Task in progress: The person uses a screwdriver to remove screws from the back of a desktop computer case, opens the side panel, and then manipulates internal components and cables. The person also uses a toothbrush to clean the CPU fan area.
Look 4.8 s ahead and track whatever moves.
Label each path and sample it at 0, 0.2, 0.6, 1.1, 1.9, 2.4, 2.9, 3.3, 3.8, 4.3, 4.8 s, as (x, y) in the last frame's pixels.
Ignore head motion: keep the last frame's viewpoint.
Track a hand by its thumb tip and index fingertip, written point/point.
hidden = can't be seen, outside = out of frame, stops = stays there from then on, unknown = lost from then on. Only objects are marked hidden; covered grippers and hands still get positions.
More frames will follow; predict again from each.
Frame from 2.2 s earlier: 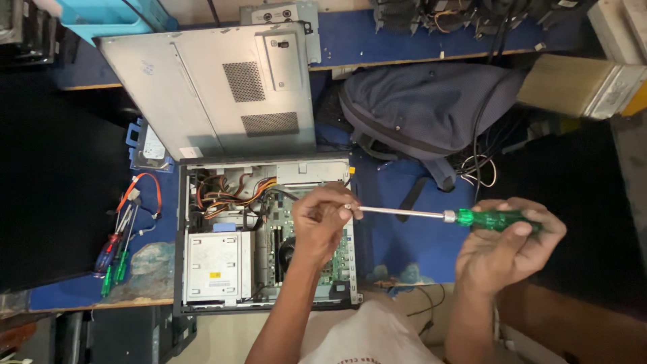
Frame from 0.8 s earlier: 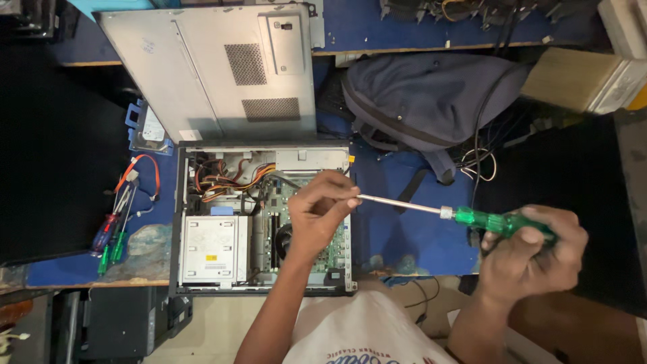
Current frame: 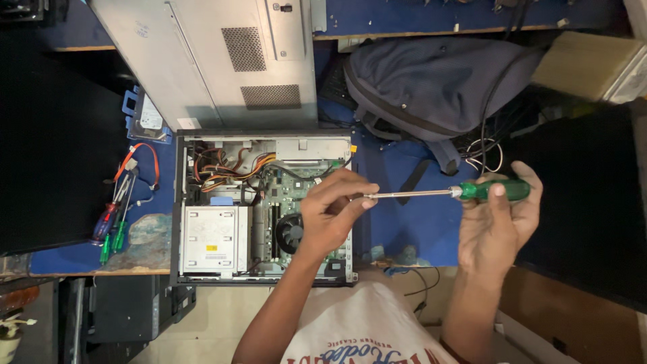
long green-handled screwdriver: (453, 191) (458, 195) (473, 201) (469, 198) (482, 211) (447, 200) (405, 177) (400, 170) stops
small silver screw: (368, 196) (377, 197) (391, 200) (389, 200) (408, 200) (390, 185) (355, 170) (351, 162) (353, 162) hidden hidden
open desktop computer case: (264, 207) (264, 207) (264, 207) (264, 207) (265, 210) (267, 210) (273, 215) (273, 216) (271, 218) stops
black cable with yellow connector: (303, 178) (303, 178) (305, 172) (196, 182) (316, 191) stops
left hand: (372, 201)/(373, 189) (351, 176)/(353, 168) (322, 184)/(320, 171) (171, 177)/(167, 180) (363, 195)/(348, 180) (356, 195)/(346, 181) (344, 211)/(335, 194) (345, 211)/(340, 197) (347, 211)/(339, 196) (348, 211)/(337, 194) (358, 213)/(351, 198)
right hand: (496, 184)/(513, 167) (504, 188)/(520, 171) (519, 196)/(540, 176) (512, 192)/(531, 175) (521, 208)/(542, 198) (474, 200)/(491, 192) (426, 176)/(445, 168) (419, 168)/(438, 159) (420, 164)/(440, 156) (432, 165)/(433, 154) (428, 151)/(425, 147)

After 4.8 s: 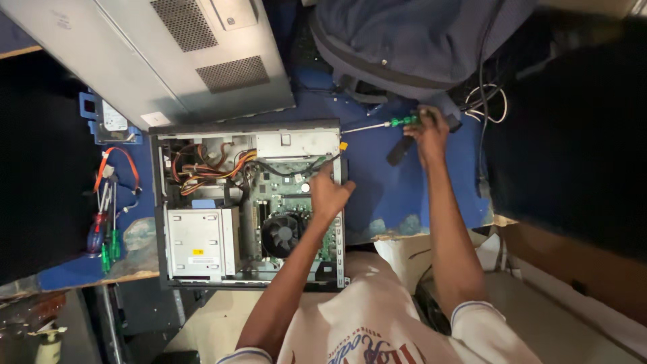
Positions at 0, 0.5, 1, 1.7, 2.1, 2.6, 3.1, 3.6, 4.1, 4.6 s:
open desktop computer case: (249, 205) (249, 206) (253, 207) (258, 207) (261, 208) (260, 200) stops
left hand: (351, 183)/(342, 167) (352, 181)/(338, 168) (354, 180)/(342, 168) (357, 175)/(346, 159) stops
right hand: (420, 102)/(417, 98) (415, 110)/(420, 111) (424, 112)/(429, 112) stops

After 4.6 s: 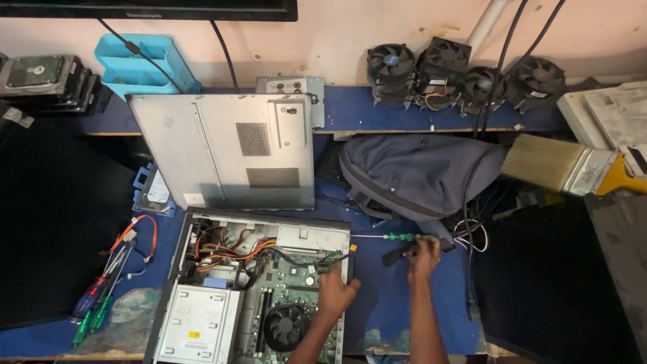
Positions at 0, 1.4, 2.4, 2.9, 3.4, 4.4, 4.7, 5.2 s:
long green-handled screwdriver: (387, 237) (388, 238) (388, 241) (389, 242) (411, 257) (106, 307) (109, 298) (110, 297)
open desktop computer case: (255, 294) (256, 295) (253, 301) (253, 300) (261, 293) (266, 284) (265, 287) (267, 276)
left hand: (355, 280)/(346, 264) (356, 280)/(346, 264) (357, 283)/(346, 267) (359, 282)/(349, 267) (358, 279)/(337, 263) (130, 325)/(113, 312) (115, 311)/(105, 297) (119, 303)/(83, 309)
right hand: (417, 232)/(424, 234) (415, 235)/(425, 233) (410, 236)/(412, 230) (411, 231)/(412, 233) (437, 259)/(436, 265) outside outside outside/(284, 358)

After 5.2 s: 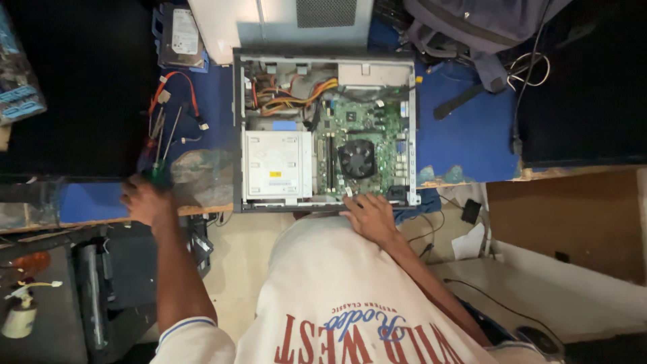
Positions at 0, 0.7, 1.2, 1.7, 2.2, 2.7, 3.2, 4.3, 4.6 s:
open desktop computer case: (326, 131) (326, 131) (322, 120) (322, 119) (323, 118) (324, 116) (321, 111) stops
black cable with yellow connector: (372, 100) (372, 100) (372, 100) (372, 100) (372, 100) (372, 100) (360, 96) (347, 104) (343, 106)
left hand: (168, 169)/(135, 175) (171, 189)/(143, 184) (236, 153)/(222, 152) (252, 152)/(228, 149) (258, 154)/(231, 148) (256, 152)/(231, 147) (296, 139)/(282, 120) (353, 128)/(356, 118) (358, 143)/(361, 131)
right hand: (343, 215)/(345, 199) (349, 203)/(350, 188) (394, 162)/(396, 143) (399, 156)/(412, 130) (403, 152)/(417, 130) (405, 90)/(406, 72) (398, 107)/(398, 103) (358, 135)/(359, 127) (363, 146)/(371, 136)

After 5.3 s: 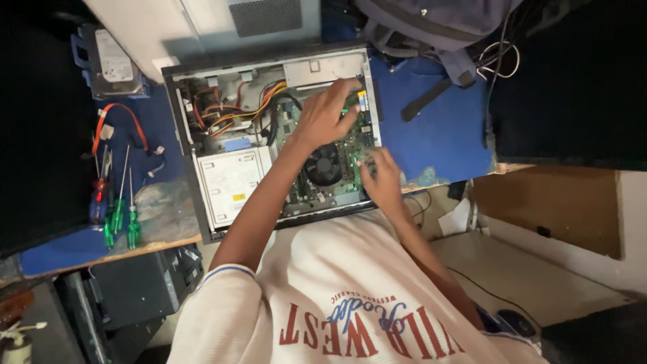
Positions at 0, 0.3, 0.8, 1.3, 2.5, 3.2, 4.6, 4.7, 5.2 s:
left hand: (349, 107)/(354, 87) (340, 95)/(351, 84) (346, 101)/(356, 91) (339, 101)/(349, 94) (346, 98)/(357, 88) (342, 99)/(354, 88) (348, 98)/(359, 86) (349, 96)/(359, 83) (344, 100)/(357, 81)
right hand: (361, 162)/(365, 149) (357, 162)/(362, 154) (356, 167)/(360, 160) (354, 170)/(358, 162) (351, 172)/(354, 167) stops

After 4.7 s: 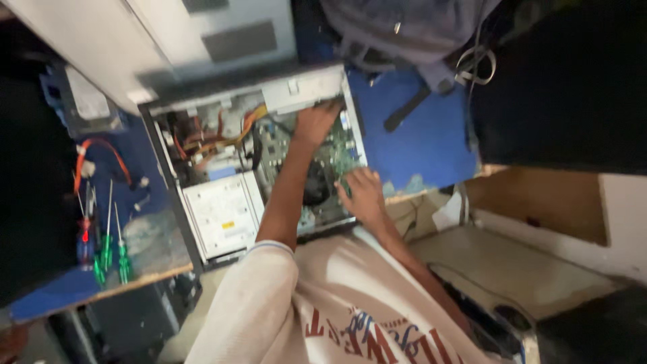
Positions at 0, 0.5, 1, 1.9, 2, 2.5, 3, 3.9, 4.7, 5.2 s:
black cable with yellow connector: (288, 131) (286, 129) (288, 128) (302, 123) (304, 122) (304, 122) (297, 123) (310, 127) (308, 115) (307, 120)
left hand: (334, 109)/(342, 96) (329, 114)/(339, 95) (334, 110)/(339, 101) (316, 124)/(328, 96) (304, 128)/(308, 104) (274, 166)/(274, 149) (288, 139)/(287, 115) (315, 131)/(321, 118) (321, 103)/(323, 105) (315, 111)/(311, 105)
right hand: (338, 185)/(345, 179) (338, 184)/(343, 179) (330, 188)/(337, 182) (336, 182)/(339, 177) (336, 182)/(338, 176) (315, 152)/(319, 137) (314, 110)/(310, 108) (308, 129)/(298, 119) (314, 122)/(311, 125) (303, 134)/(297, 126)

